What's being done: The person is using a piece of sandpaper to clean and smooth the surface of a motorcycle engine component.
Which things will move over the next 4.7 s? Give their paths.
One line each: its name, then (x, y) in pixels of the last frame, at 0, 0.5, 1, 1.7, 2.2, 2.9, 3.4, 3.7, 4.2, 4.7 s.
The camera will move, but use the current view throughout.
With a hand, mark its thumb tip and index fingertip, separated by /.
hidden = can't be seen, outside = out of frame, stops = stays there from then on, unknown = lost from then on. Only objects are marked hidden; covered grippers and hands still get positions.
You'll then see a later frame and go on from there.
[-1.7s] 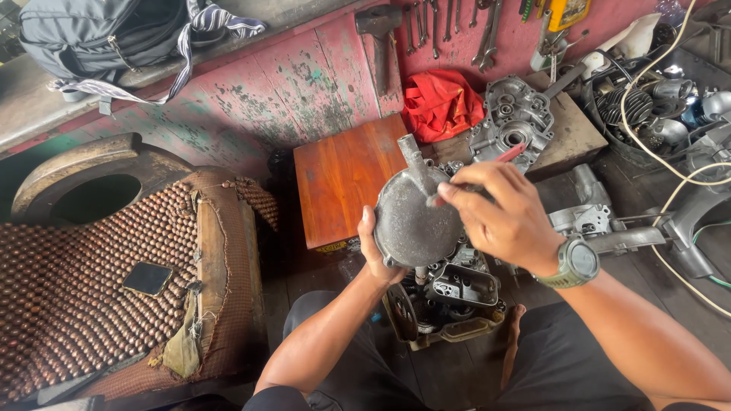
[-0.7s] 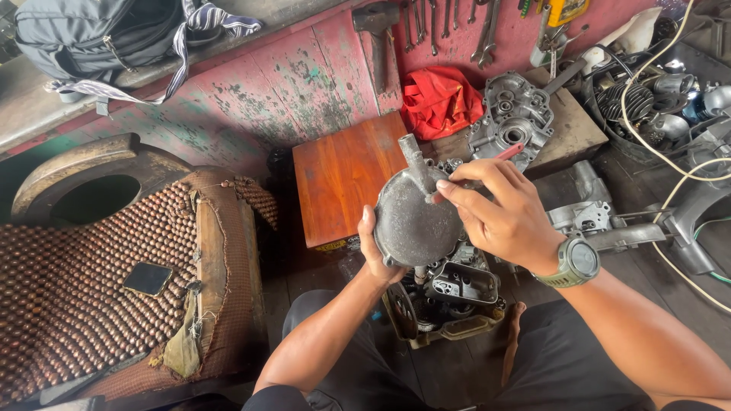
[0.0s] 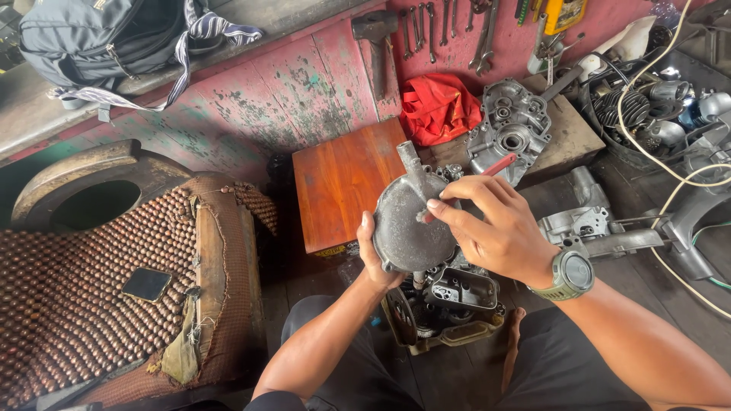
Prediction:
left hand: (354, 213)/(419, 193) (356, 213)/(421, 194) (357, 219)/(425, 202) (355, 217)/(426, 206) (358, 216)/(427, 206) (359, 213)/(425, 200) stops

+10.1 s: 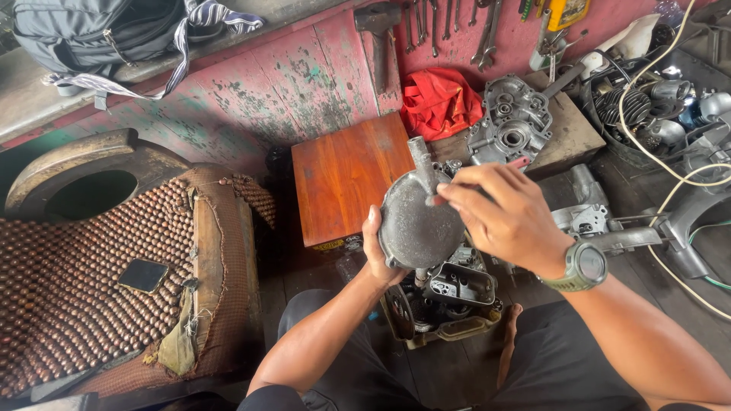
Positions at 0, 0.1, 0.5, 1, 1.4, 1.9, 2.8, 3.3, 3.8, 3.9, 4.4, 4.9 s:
thin red-handled sanding tool: (477, 180) (476, 182) (469, 193) (478, 180) (471, 191) (477, 185) (477, 185) (468, 195) (473, 191) (469, 196) (474, 190) (477, 186)
right hand: (453, 198)/(439, 193) (452, 200)/(437, 196) (447, 209)/(432, 206) (453, 201)/(437, 197) (448, 208)/(433, 204) (450, 203)/(437, 200) (450, 203)/(438, 200) (446, 212)/(432, 208) (447, 208)/(432, 205) (447, 212)/(430, 209) (448, 207)/(434, 203) (450, 204)/(437, 201)

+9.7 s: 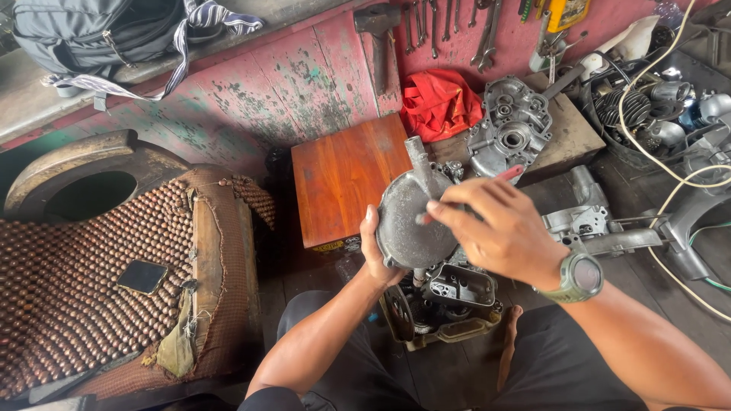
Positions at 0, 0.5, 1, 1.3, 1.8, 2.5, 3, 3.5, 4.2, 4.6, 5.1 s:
left hand: (364, 208)/(424, 200) (358, 205)/(429, 193) (365, 207)/(423, 195) (363, 205)/(423, 194) (364, 210)/(427, 198) (365, 210)/(432, 203) (366, 212)/(436, 208) (367, 211)/(441, 211) (369, 206)/(440, 210) (373, 203)/(439, 198) (371, 203)/(438, 196)

